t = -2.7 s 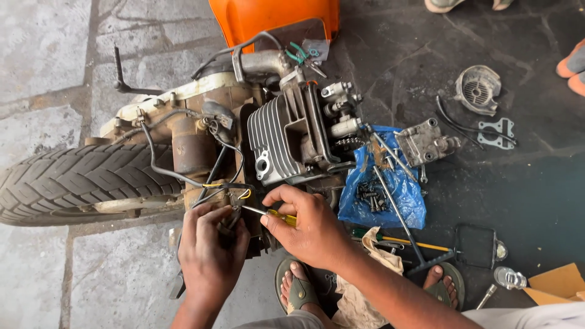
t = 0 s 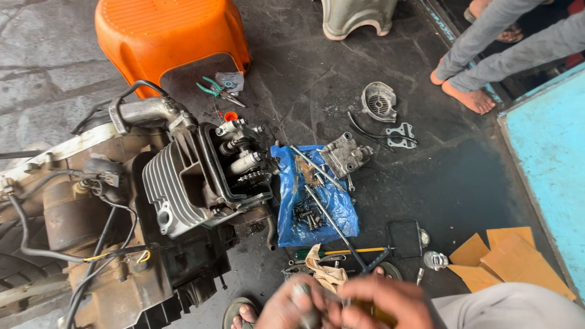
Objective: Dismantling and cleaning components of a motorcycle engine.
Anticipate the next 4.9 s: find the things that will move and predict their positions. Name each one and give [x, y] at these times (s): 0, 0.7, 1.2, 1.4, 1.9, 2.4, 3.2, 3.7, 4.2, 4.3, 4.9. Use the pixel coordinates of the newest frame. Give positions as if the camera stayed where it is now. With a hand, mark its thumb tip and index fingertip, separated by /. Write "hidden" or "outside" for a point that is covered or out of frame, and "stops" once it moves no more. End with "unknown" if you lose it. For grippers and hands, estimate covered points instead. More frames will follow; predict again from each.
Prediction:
metal cam chain tensioner: hidden [294, 291] [311, 292] [328, 285] [284, 253] [273, 252] [290, 267] [289, 254] [280, 237] [276, 245] [294, 255]
yellow-handled screwdriver: [366, 310] [372, 300] [358, 314] [369, 295] hidden hidden hidden hidden hidden hidden hidden
cream cloth rag: [325, 271] [325, 271] [325, 271] [325, 271] [325, 271] [308, 294] hidden hidden outside hidden hidden
right hand: [343, 320]/[338, 303] [356, 306]/[354, 288] [343, 308]/[333, 289] [344, 298]/[341, 285] [314, 224]/[312, 230] [316, 289]/[325, 263] [342, 271]/[334, 240] [307, 277]/[306, 262] [326, 279]/[318, 263] [348, 257]/[340, 233] [328, 272]/[317, 248]

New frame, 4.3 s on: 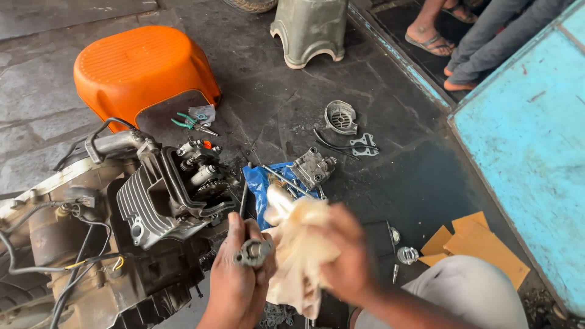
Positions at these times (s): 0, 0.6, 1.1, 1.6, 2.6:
metal cam chain tensioner: [253, 252] [270, 260] [291, 271] [305, 266] [253, 262]
cream cloth rag: [298, 254] [324, 253] [293, 259] [223, 265] [299, 184]
left hand: [232, 219]/[261, 244] [251, 224]/[277, 251] [261, 231]/[294, 240] [273, 234]/[301, 249] [233, 216]/[256, 247]
right hand: [319, 257]/[309, 236] [299, 270]/[289, 250] [303, 269]/[300, 253] [306, 244]/[299, 242] [322, 245]/[315, 217]

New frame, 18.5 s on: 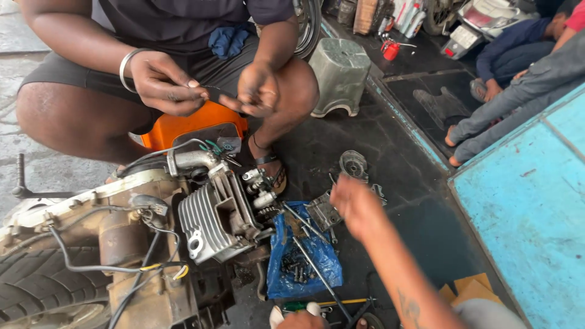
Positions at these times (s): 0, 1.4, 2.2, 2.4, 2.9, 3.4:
cream cloth rag: [294, 313] outside outside outside outside outside
left hand: [327, 321]/[309, 315] outside outside outside outside outside
right hand: [341, 185]/[338, 178] [257, 223]/[260, 220] [258, 221]/[263, 219] [256, 219]/[260, 223] [256, 219]/[261, 221] [254, 222]/[256, 226]

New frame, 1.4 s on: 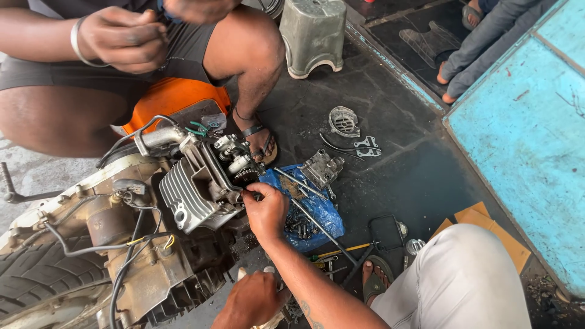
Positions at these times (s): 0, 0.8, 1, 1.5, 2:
cream cloth rag: [271, 315] [273, 317] [276, 316] [287, 312] [282, 311]

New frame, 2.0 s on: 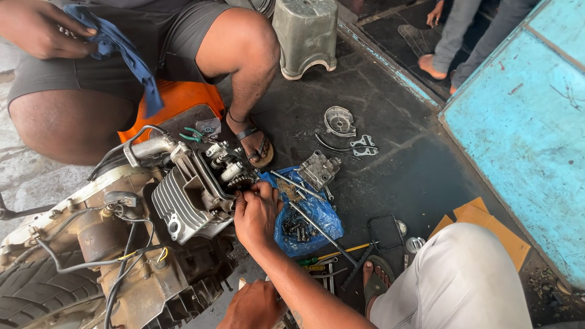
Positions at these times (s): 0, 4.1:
right hand: [238, 197]/[241, 200] [234, 208]/[238, 206]

